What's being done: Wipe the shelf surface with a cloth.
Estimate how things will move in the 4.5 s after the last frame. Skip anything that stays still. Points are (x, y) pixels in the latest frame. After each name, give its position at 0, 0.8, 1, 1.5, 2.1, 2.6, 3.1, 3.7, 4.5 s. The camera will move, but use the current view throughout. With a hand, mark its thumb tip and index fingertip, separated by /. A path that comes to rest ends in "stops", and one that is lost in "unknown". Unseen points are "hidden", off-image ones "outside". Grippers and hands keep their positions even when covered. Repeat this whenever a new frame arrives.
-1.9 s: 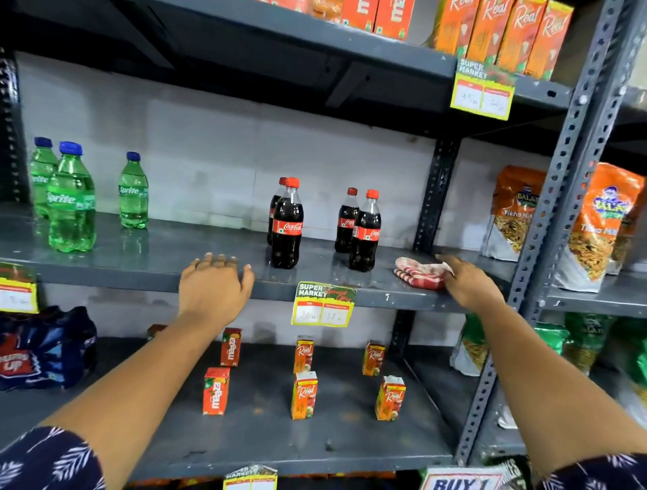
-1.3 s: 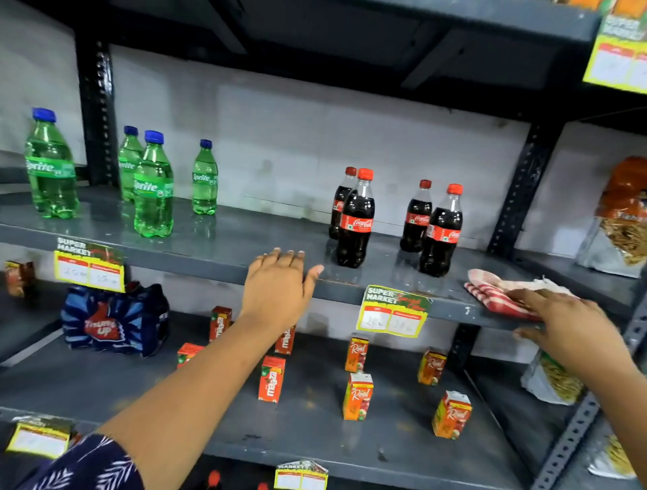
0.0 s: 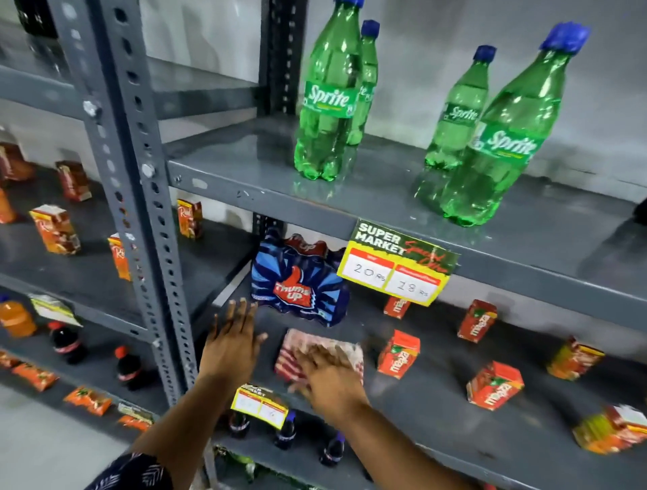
red and white striped cloth: (318, 359) (337, 403) (348, 435) (398, 445) (448, 456) (476, 438) (523, 448) outside (625, 489)
left hand: (262, 332)/(247, 303) (288, 367)/(276, 335) (312, 379)/(300, 346) (341, 390)/(327, 351) (360, 396)/(344, 361) (356, 399)/(337, 373) (356, 400)/(340, 365) (428, 436)/(397, 396) (487, 445)/(448, 404)
right hand: (294, 390)/(299, 364) (330, 459)/(306, 407) (363, 480)/(337, 428) (410, 489)/(380, 447) outside/(423, 463) outside/(454, 440) outside/(541, 453) outside outside

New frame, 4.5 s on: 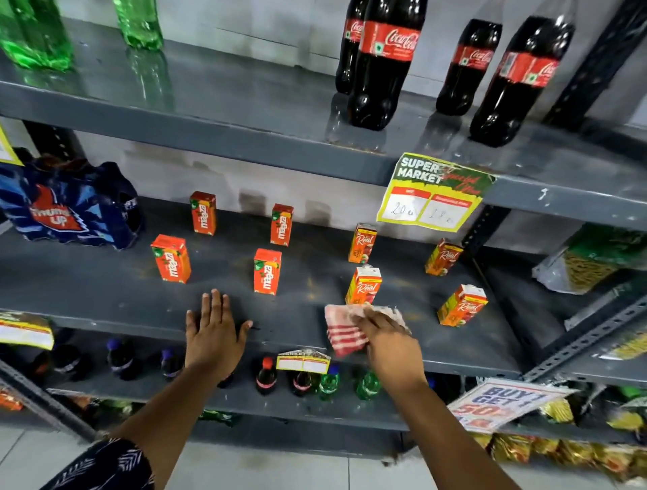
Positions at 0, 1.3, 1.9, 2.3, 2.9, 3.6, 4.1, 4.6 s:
red and white striped cloth: (358, 327) (479, 338) (525, 367) (485, 276) (462, 279) (462, 277) (467, 280) (491, 318)
left hand: (248, 318)/(222, 293) (329, 331)/(309, 309) (328, 329)/(305, 314) (326, 331)/(302, 316) (326, 313)/(305, 293) stops
right hand: (376, 371)/(355, 335) (512, 364)/(494, 335) (547, 376)/(537, 356) (484, 262)/(492, 276) (461, 280)/(461, 285) (458, 265)/(459, 269) (458, 294)/(465, 268) (477, 317)/(482, 298)

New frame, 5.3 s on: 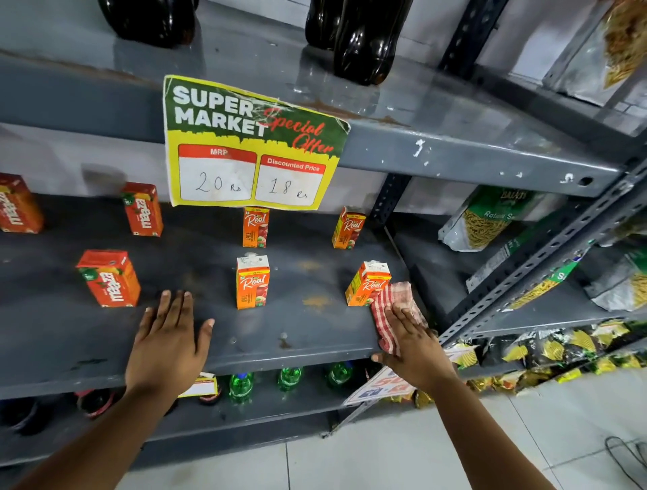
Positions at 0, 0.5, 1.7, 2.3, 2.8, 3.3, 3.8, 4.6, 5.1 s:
red and white striped cloth: (396, 313) (403, 350) (304, 265) (309, 268) (317, 305) (320, 394) (182, 334) (177, 238) (183, 251)
left hand: (208, 322)/(181, 303) (210, 323)/(181, 304) (210, 322)/(187, 297) (214, 322)/(188, 299) (214, 323)/(186, 301) (211, 324)/(184, 294) (87, 349)/(81, 322) (68, 318)/(56, 281) (73, 316)/(57, 280)
right hand: (371, 352)/(390, 305) (415, 412)/(397, 369) (291, 263)/(296, 269) (291, 271)/(301, 249) (299, 310)/(303, 285) (307, 480)/(305, 401) (192, 378)/(181, 327) (158, 260)/(176, 230) (165, 272)/(178, 244)

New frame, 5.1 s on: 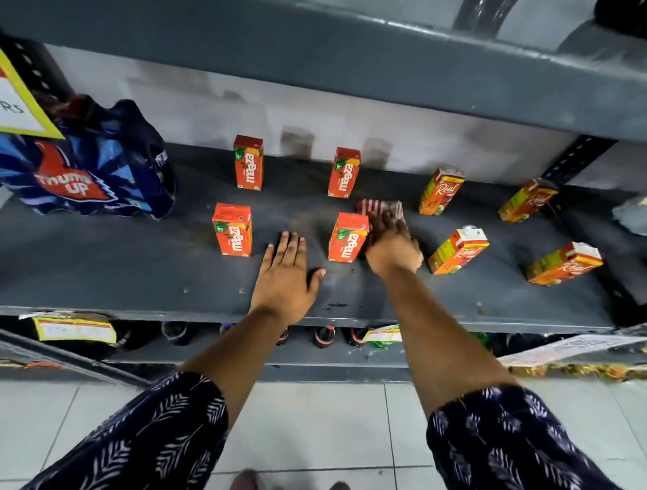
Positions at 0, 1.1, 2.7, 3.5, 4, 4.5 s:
red and white striped cloth: (382, 216) (330, 311) (288, 248) (212, 377) (158, 175) (204, 184)
orange Maaza juice box: (233, 229) (233, 229) (233, 229) (233, 229) (233, 229) (262, 225)
left hand: (319, 267)/(297, 235) (241, 300)/(233, 277) (170, 249)/(150, 222) (136, 255)/(112, 229) (112, 256)/(94, 228) (113, 253)/(91, 226)
right hand: (369, 234)/(374, 209) (343, 332)/(330, 294) (274, 285)/(292, 265) (218, 386)/(223, 369) (158, 176)/(170, 166) (171, 212)/(195, 179)

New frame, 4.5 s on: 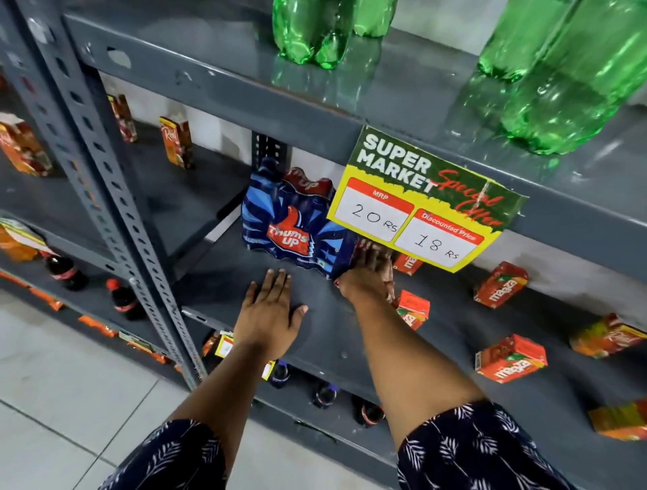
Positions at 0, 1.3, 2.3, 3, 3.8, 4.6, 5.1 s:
red and white striped cloth: (374, 261) (334, 377) (357, 446) (571, 454) hidden outside outside
orange Maaza juice box: (410, 310) (403, 324) stops
left hand: (302, 303)/(284, 271) (304, 310)/(289, 277) (303, 332)/(289, 286) (361, 322)/(340, 275) (534, 418)/(469, 327) outside/(603, 332) outside
right hand: (342, 277)/(365, 253) (324, 429)/(323, 397) (393, 453)/(354, 420) outside/(570, 447) unknown

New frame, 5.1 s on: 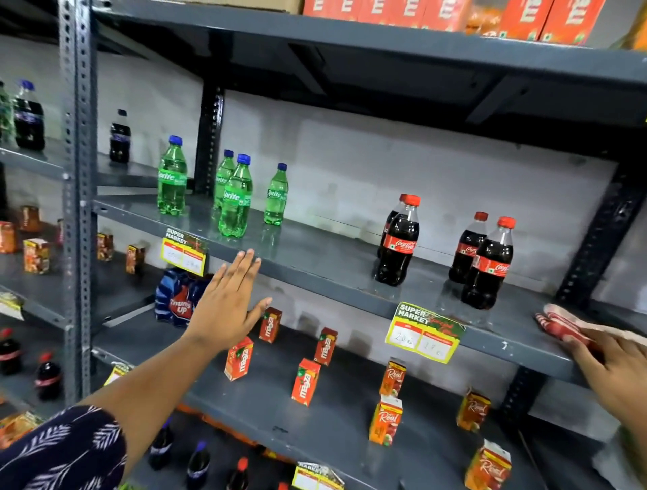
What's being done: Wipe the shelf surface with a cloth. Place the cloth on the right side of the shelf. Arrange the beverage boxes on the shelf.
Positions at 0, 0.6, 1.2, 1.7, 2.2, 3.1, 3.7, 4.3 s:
red and white striped cloth: (576, 326) (581, 333) (516, 311) stops
left hand: (269, 295)/(255, 257) (277, 282)/(274, 251) (228, 324)/(233, 301) (201, 366)/(198, 356) (199, 367)/(201, 351) stops
right hand: (571, 343)/(582, 341) (606, 275)/(615, 290) (331, 359)/(347, 359) (253, 375)/(263, 365) (219, 367)/(245, 357) (291, 387)/(327, 397) (288, 389)/(311, 393) (312, 405)/(356, 410)

